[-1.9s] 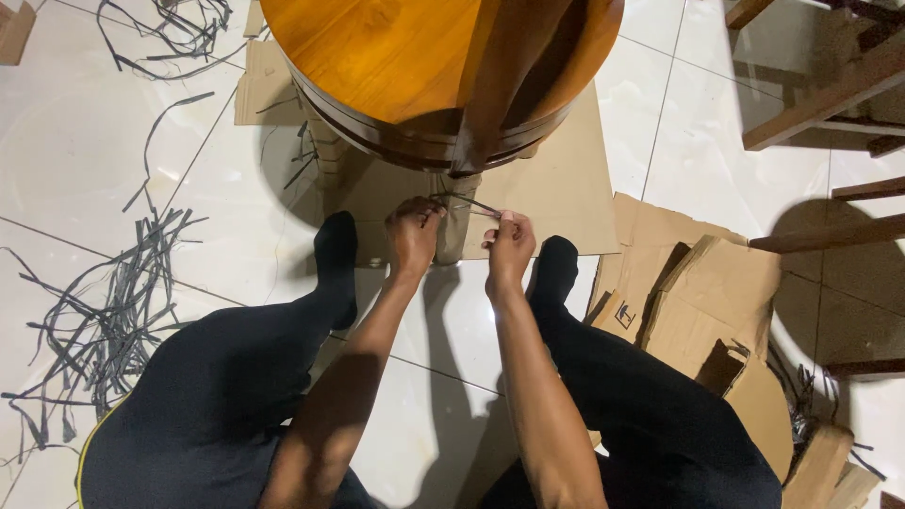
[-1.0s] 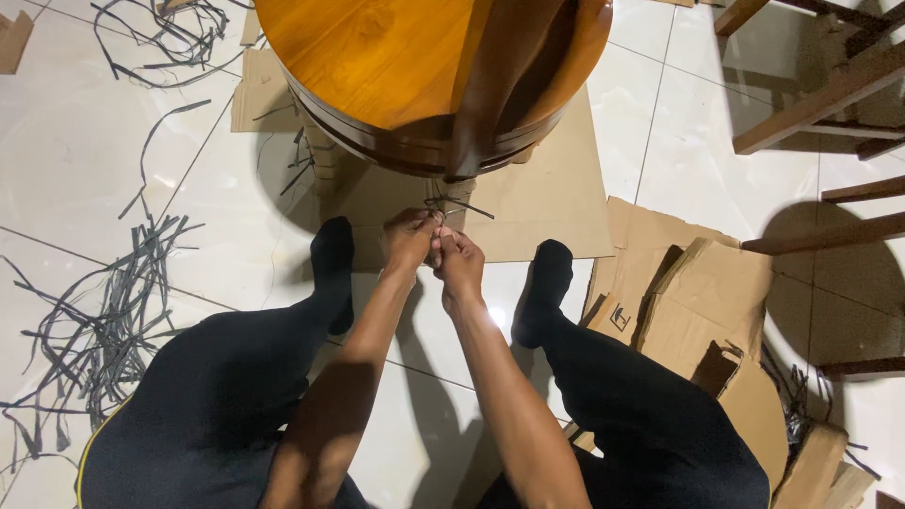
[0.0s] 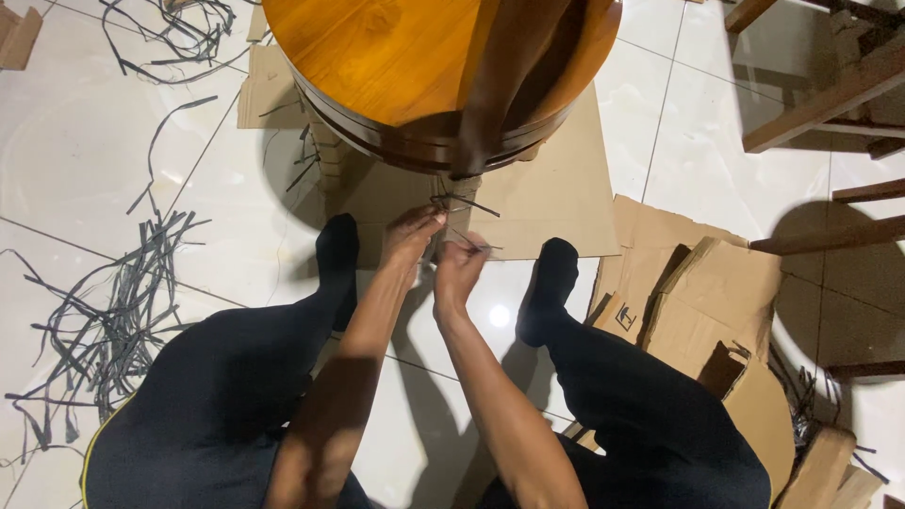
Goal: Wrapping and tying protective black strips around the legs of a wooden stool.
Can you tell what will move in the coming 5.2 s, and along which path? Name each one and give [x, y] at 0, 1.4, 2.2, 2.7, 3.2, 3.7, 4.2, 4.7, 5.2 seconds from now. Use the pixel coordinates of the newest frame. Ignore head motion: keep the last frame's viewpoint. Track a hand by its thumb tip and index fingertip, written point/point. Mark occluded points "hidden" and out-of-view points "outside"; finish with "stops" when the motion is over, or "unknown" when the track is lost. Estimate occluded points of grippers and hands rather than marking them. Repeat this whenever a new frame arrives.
right hand: [447, 238]/[467, 236] [459, 225]/[454, 220] [451, 220]/[446, 217] [453, 225]/[449, 219] [455, 224]/[452, 219] [453, 219]/[450, 216] [458, 225]/[452, 225] [461, 229]/[454, 230] [455, 223]/[458, 223]

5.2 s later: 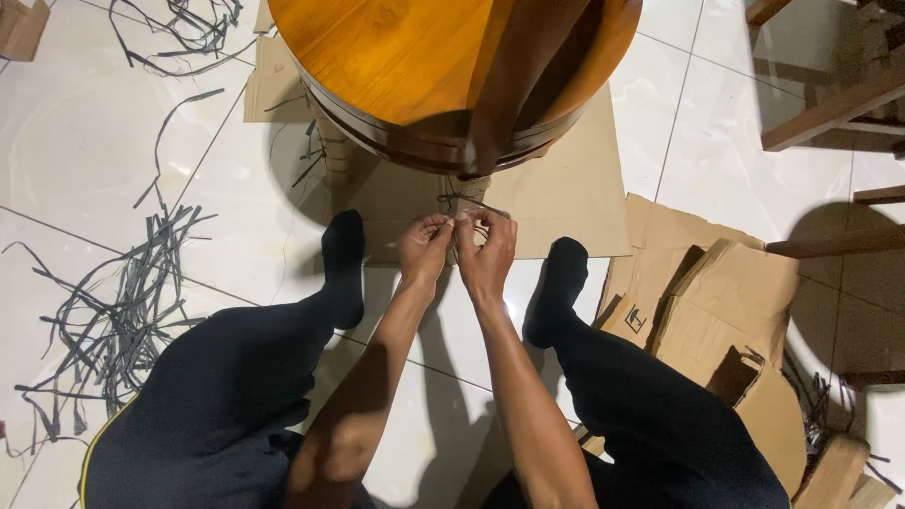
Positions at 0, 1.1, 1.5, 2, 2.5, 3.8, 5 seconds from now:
left hand: [455, 222]/[448, 223] [431, 203]/[422, 212] [446, 213]/[426, 238] [457, 199]/[438, 233] [455, 215]/[454, 231] [453, 220]/[452, 223] [455, 221]/[456, 217]
right hand: [462, 219]/[465, 219] [475, 227]/[470, 218] [478, 220]/[470, 214] [480, 224]/[472, 216] [454, 236]/[446, 236] [459, 218]/[460, 215] [464, 217]/[460, 218]

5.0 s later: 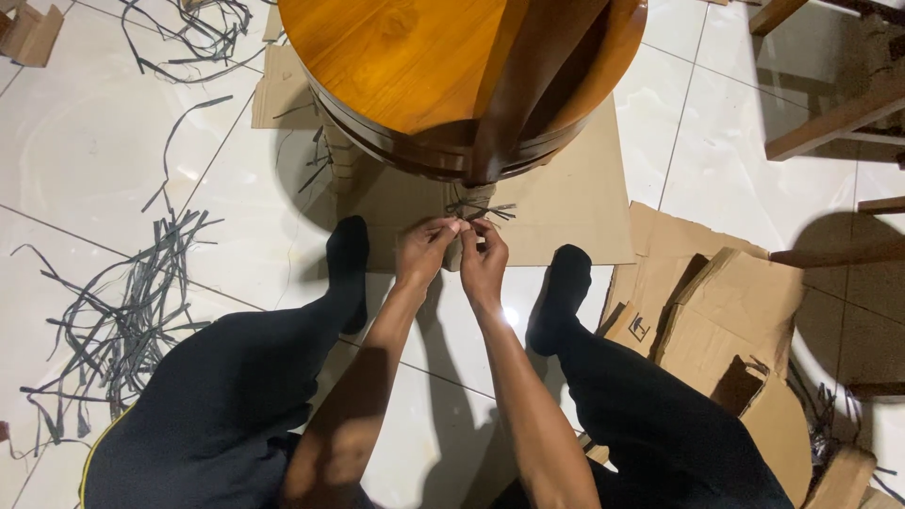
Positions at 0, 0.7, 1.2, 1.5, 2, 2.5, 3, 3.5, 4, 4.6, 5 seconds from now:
black tying strip: [465, 218] [462, 220] [489, 203] stops
black tying strip: hidden hidden hidden hidden hidden hidden [187, 341] [284, 272] [485, 305] [518, 280] [539, 257]
left hand: [457, 227]/[458, 223] [442, 208]/[448, 212] [440, 262]/[434, 255] [397, 289]/[392, 281] [303, 348]/[283, 335] [254, 320]/[223, 317] [248, 329]/[203, 339] [381, 329]/[365, 296] [437, 361]/[456, 351] [483, 322]/[498, 305] [472, 260]/[453, 233]
right hand: [466, 223]/[461, 224] [486, 222]/[481, 225] [459, 247]/[453, 251] [410, 279]/[407, 278] [332, 362]/[324, 361] [329, 373]/[322, 376] [327, 370]/[324, 375] [400, 304]/[388, 303] [505, 272]/[489, 268] [526, 293]/[526, 279] [527, 283]/[528, 278]

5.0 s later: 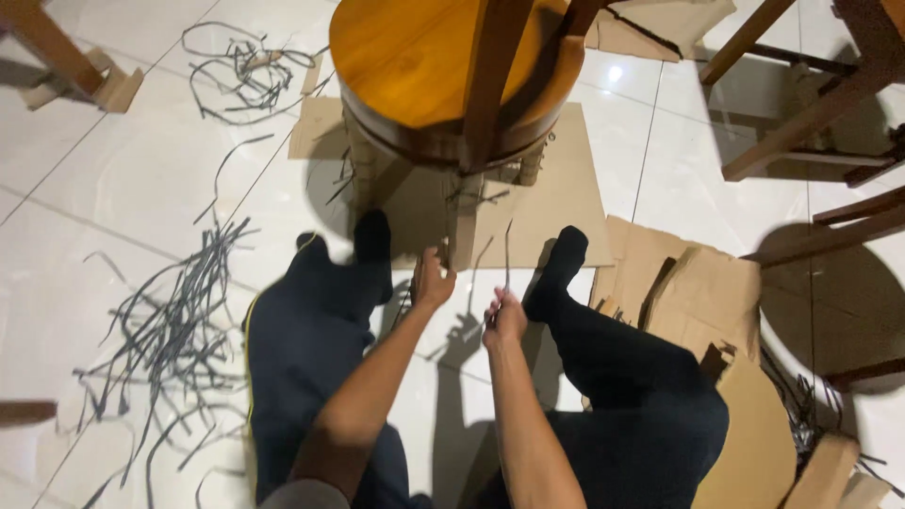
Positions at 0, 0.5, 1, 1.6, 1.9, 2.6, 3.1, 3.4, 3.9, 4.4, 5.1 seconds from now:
black tying strip: [508, 269] [464, 242] [456, 248] [455, 247] [451, 253] [444, 263] [446, 268] [449, 265] [449, 265] [450, 258] [450, 257]
left hand: [449, 271]/[434, 250] [459, 241]/[446, 243] [449, 249]/[452, 251] [436, 221]/[443, 229] [434, 233]/[431, 238] [437, 258]/[436, 256] [442, 262]/[442, 261] [449, 262]/[451, 260] [447, 262]/[448, 264] [451, 278]/[450, 280] [443, 257]/[440, 255]
right hand: [498, 291]/[500, 288] [476, 236]/[472, 227] [461, 244]/[464, 223] [463, 242]/[466, 224] [467, 250]/[464, 235] [471, 258]/[463, 257] [464, 261]/[457, 260] [466, 265]/[460, 266] [465, 267]/[457, 266] [463, 263]/[457, 259] [459, 260]/[458, 259]

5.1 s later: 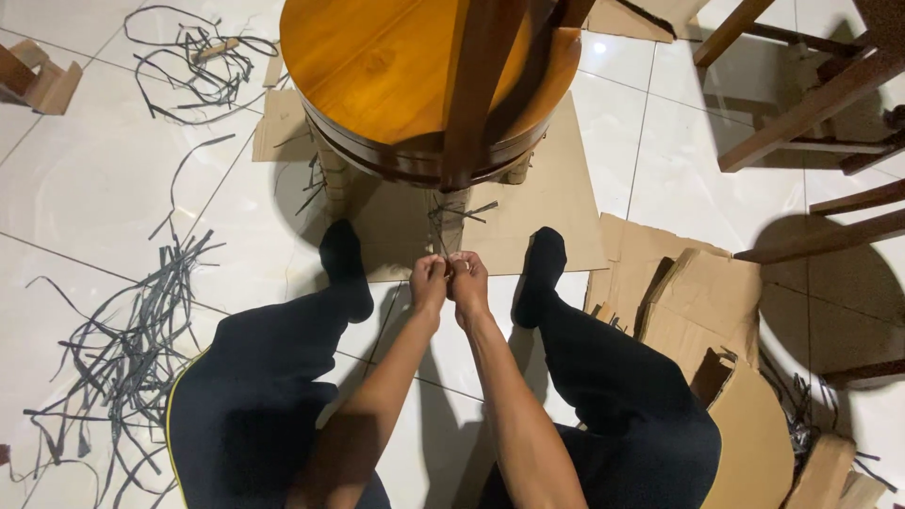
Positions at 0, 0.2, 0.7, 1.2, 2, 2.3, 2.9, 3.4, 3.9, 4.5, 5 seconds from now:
left hand: [438, 257]/[435, 255] [441, 242]/[439, 239] [445, 244]/[445, 240] [446, 250]/[446, 248] [443, 255]/[444, 255] [442, 258]/[444, 259] [437, 253]/[441, 255] [435, 244]/[440, 245] [445, 264]/[451, 240] [434, 262]/[433, 255] [429, 258]/[428, 255]

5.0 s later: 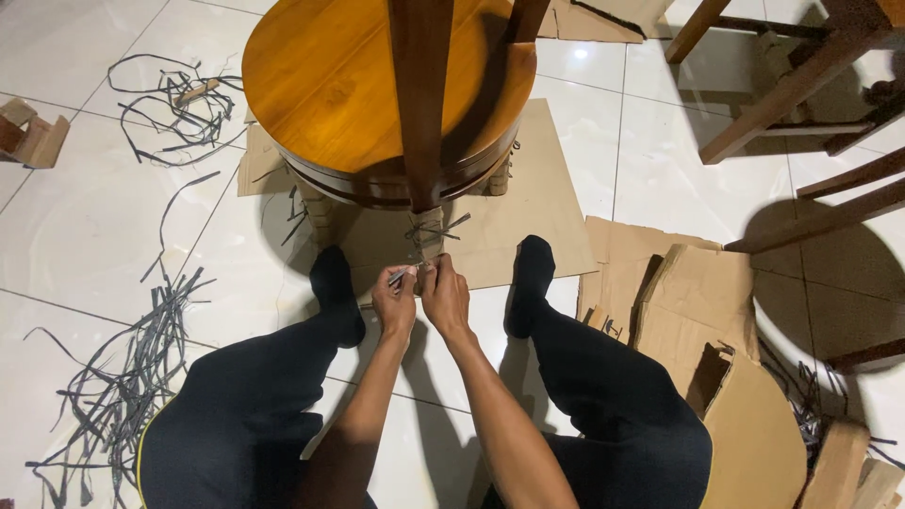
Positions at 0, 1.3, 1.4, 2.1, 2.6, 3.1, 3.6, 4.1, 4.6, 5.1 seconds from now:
black tying strip: [414, 271] [417, 263] [418, 263] [423, 264] [413, 262] [425, 262] [426, 263] [433, 264] [436, 263] [435, 255]
left hand: [413, 273]/[411, 270] [391, 263]/[387, 265] [388, 262]/[385, 265] [366, 265]/[371, 250] [406, 264]/[383, 251] [424, 263]/[416, 275] [423, 265]/[412, 270] [424, 261]/[427, 274] [426, 259]/[424, 259] [422, 258]/[421, 260]
right hand: [431, 269]/[429, 271] [455, 262]/[449, 264] [457, 261]/[449, 264] [462, 258]/[451, 267] [431, 263]/[436, 264] [438, 263]/[430, 274] [437, 267]/[431, 277] [427, 269]/[418, 280] [427, 269]/[429, 270] [429, 260]/[429, 258]

